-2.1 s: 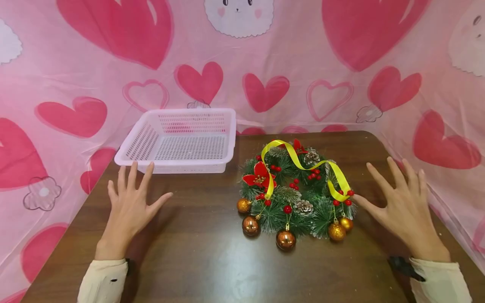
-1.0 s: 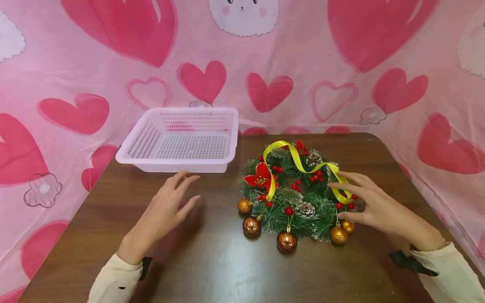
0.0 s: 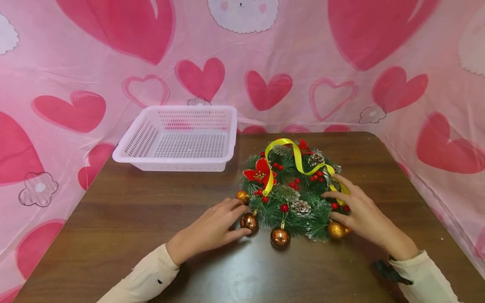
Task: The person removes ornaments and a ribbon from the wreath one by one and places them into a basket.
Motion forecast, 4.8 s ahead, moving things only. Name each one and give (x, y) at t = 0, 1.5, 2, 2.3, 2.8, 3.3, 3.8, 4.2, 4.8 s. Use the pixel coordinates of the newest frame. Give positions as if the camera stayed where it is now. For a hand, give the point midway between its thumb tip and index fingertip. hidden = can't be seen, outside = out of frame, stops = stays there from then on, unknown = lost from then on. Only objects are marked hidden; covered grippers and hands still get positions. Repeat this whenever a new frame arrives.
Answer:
shiny bronze ball ornament: (249, 223) (243, 201) (244, 199) (246, 196) (249, 193) (241, 184) (228, 171) (218, 158) (208, 146)
left hand: (250, 223) (245, 202) (246, 200) (247, 198) (249, 195) (242, 185) (228, 172) (216, 159) (205, 147)

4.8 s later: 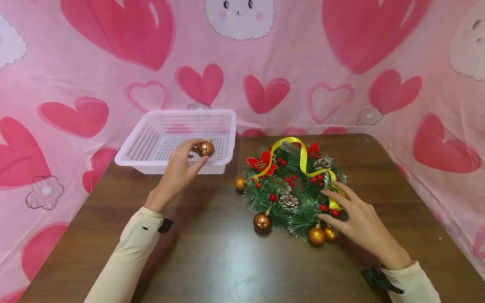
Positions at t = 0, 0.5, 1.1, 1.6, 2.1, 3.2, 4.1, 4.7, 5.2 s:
shiny bronze ball ornament: (205, 149) (207, 150) (207, 147) (215, 134) stops
left hand: (205, 150) (204, 150) (206, 151) (205, 151) (207, 152) (234, 169) (240, 183) (242, 187) (241, 192)

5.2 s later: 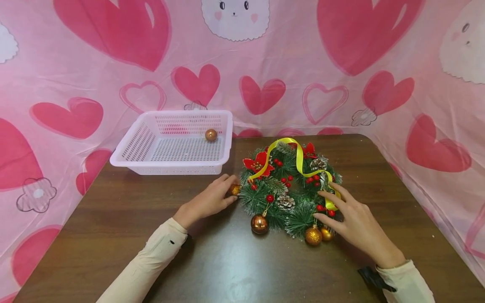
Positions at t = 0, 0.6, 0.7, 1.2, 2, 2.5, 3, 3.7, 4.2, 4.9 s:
small gold ball ornament: (235, 189) (231, 188) (230, 187) (235, 187) (240, 178) (232, 170) (223, 162) (210, 154) (197, 148) (190, 151)
left hand: (238, 193) (235, 191) (234, 190) (238, 190) (242, 180) (234, 172) (225, 163) (211, 154) (197, 148) (187, 151)

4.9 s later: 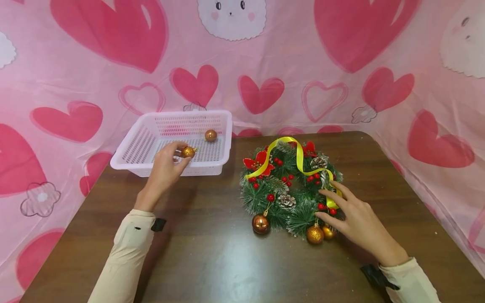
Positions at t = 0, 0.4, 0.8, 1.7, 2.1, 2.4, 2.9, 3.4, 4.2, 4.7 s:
shiny bronze ball ornament: (261, 225) (261, 225) (261, 225) (261, 225) (261, 225) (249, 204) (243, 195) (244, 196) (244, 191) (246, 185)
left hand: (187, 152) (185, 152) (189, 152) (236, 194) (250, 209) (251, 203) (248, 196) (249, 197) (248, 194) (250, 187)
right hand: (320, 205) (320, 206) (319, 206) (337, 198) (330, 206) (325, 208) (318, 211) stops

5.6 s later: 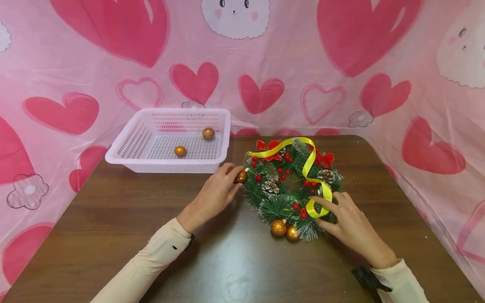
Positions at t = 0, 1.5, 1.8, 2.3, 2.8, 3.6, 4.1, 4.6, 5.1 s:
shiny bronze ball ornament: (240, 177) (210, 148) (203, 145) (196, 147) (216, 139) stops
glittery gold ball ornament: (278, 228) (278, 228) (278, 228) (278, 228) (278, 228) (278, 228) (278, 228) (278, 228) (264, 223)
left hand: (243, 177) (210, 147) (203, 145) (196, 146) (195, 147) (208, 152) (236, 173) (264, 212) (265, 228)
right hand: (314, 213) (315, 213) (315, 213) (315, 214) (315, 214) (315, 213) (315, 213) (314, 215) (305, 211)

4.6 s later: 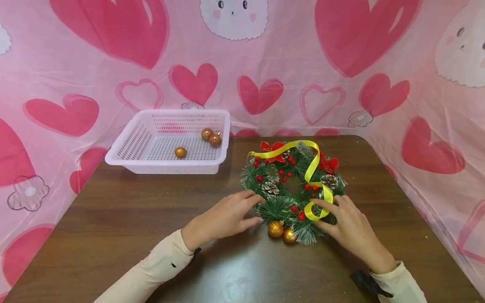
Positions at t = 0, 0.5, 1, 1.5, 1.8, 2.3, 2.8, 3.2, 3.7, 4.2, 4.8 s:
glittery gold ball ornament: (275, 230) (264, 224) (263, 224) (263, 221) (265, 219) (269, 214) (270, 207) (273, 206) (280, 198) (283, 201) (274, 188)
left hand: (264, 213) (265, 228) (264, 228) (265, 224) (270, 223) (274, 216) (274, 210) (277, 209) (284, 202) (287, 203) (280, 190)
right hand: (314, 215) (305, 211) stops

